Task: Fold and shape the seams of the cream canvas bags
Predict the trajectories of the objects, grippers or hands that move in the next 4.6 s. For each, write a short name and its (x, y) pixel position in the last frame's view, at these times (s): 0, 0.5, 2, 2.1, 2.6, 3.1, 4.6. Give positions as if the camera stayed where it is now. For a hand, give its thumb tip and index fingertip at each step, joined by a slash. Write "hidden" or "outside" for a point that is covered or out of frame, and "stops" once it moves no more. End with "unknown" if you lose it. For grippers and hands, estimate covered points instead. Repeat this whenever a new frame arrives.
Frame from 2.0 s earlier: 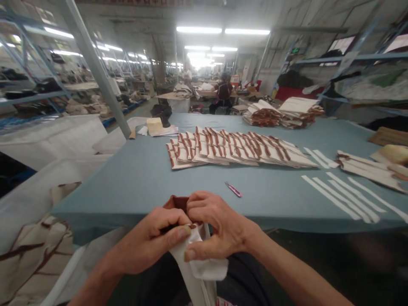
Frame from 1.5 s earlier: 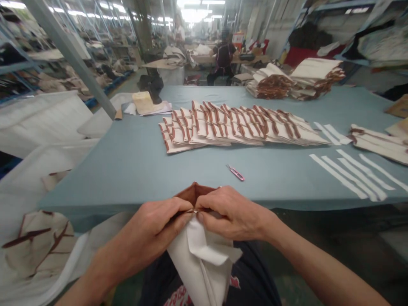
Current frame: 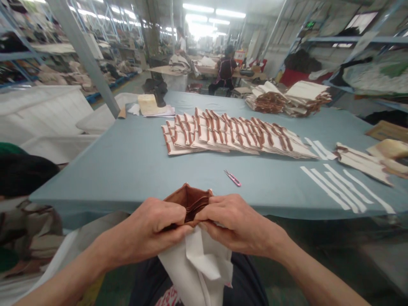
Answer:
cream canvas bag with brown lining and white strap: (196, 251) (204, 267) (211, 214) (208, 214) (219, 209) (218, 215) (207, 236)
left hand: (186, 224)/(167, 239) (200, 234)/(180, 257) (176, 203)/(177, 175) (169, 200)/(175, 168) (172, 203)/(168, 187) (148, 206)/(155, 201) (201, 206)/(198, 216)
right hand: (202, 223)/(196, 231) (204, 234)/(207, 243) (218, 177)/(227, 184) (215, 177)/(224, 184) (222, 174)/(233, 182) (227, 186)/(236, 194) (204, 213)/(211, 211)

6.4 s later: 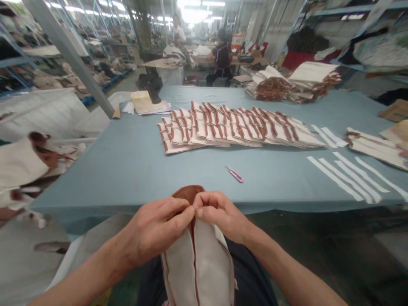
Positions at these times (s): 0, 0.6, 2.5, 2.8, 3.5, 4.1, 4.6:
cream canvas bag with brown lining and white strap: (196, 252) (195, 253) hidden (153, 241) (183, 240) (202, 240) (209, 249)
right hand: (195, 215)/(201, 219) (204, 224)/(204, 231) unknown

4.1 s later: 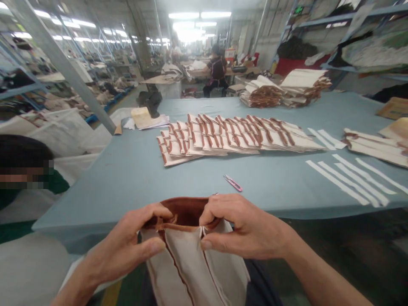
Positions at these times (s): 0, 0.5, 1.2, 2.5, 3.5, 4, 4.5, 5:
cream canvas bag with brown lining and white strap: (194, 258) (201, 267) (190, 259) (190, 260) hidden hidden (199, 234) (205, 227)
left hand: (168, 233)/(169, 228) (193, 242)/(184, 246) (181, 231)/(168, 245) (180, 236)/(175, 250) unknown
right hand: (197, 246)/(205, 240) (196, 245)/(201, 233) (183, 243)/(188, 230) (189, 238)/(188, 240) unknown

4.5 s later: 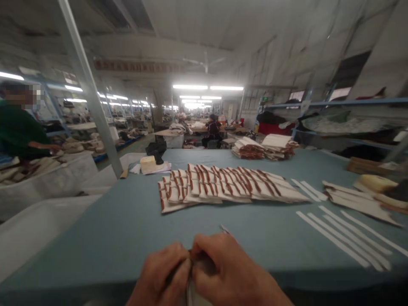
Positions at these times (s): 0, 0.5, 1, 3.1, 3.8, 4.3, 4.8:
cream canvas bag with brown lining and white strap: (194, 293) (200, 280) outside hidden hidden (162, 301) (170, 297)
right hand: (196, 271)/(193, 270) (208, 271)/(209, 269) (199, 287)/(203, 290) unknown

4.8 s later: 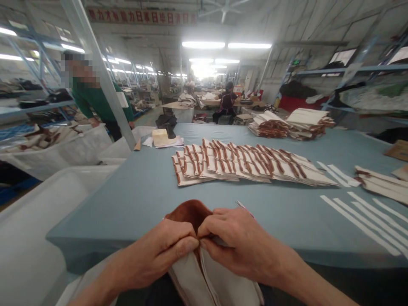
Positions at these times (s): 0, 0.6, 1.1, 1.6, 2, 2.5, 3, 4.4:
cream canvas bag with brown lining and white strap: (204, 268) (204, 270) (209, 242) (227, 244) (227, 257) (220, 267) (218, 290) (210, 277)
left hand: (197, 238)/(181, 257) (195, 234)/(182, 238) (193, 211)/(186, 223) (222, 203)/(220, 228) (223, 227)/(219, 244) (210, 239)/(209, 258) (213, 260)/(205, 272) (195, 254)/(188, 271)
right hand: (205, 238)/(205, 247) (211, 231)/(212, 230) (220, 212)/(230, 211) (220, 235)/(227, 223) (216, 248)/(229, 227) (219, 250)/(224, 242) (218, 259)/(224, 261) (208, 255)/(217, 253)

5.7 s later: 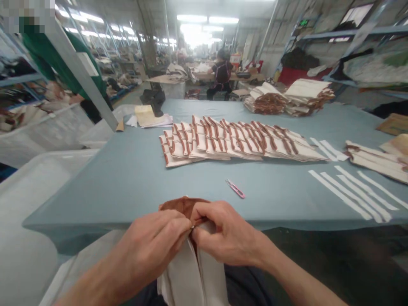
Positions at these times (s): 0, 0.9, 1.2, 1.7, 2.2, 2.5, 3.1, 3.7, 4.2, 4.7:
cream canvas bag with brown lining and white strap: (191, 262) (201, 241) (191, 256) (194, 288) (206, 300) (210, 296) (191, 284) (152, 269) (199, 286) outside
left hand: (181, 230)/(190, 240) (181, 212)/(187, 231) (187, 230)/(179, 246) (193, 241)/(177, 265) (204, 247)/(176, 266) (207, 254)/(181, 269) (190, 246)/(161, 265) (133, 221)/(121, 243) (185, 218)/(171, 241) (186, 289)/(176, 301)
right hand: (199, 234)/(201, 237) (209, 223)/(211, 231) (205, 231)/(200, 237) (196, 245)/(203, 253) (200, 265)/(219, 257) (201, 267)/(220, 246) (186, 261)/(207, 242) (190, 223)/(199, 226) (182, 227)/(189, 214) (185, 283)/(199, 305)

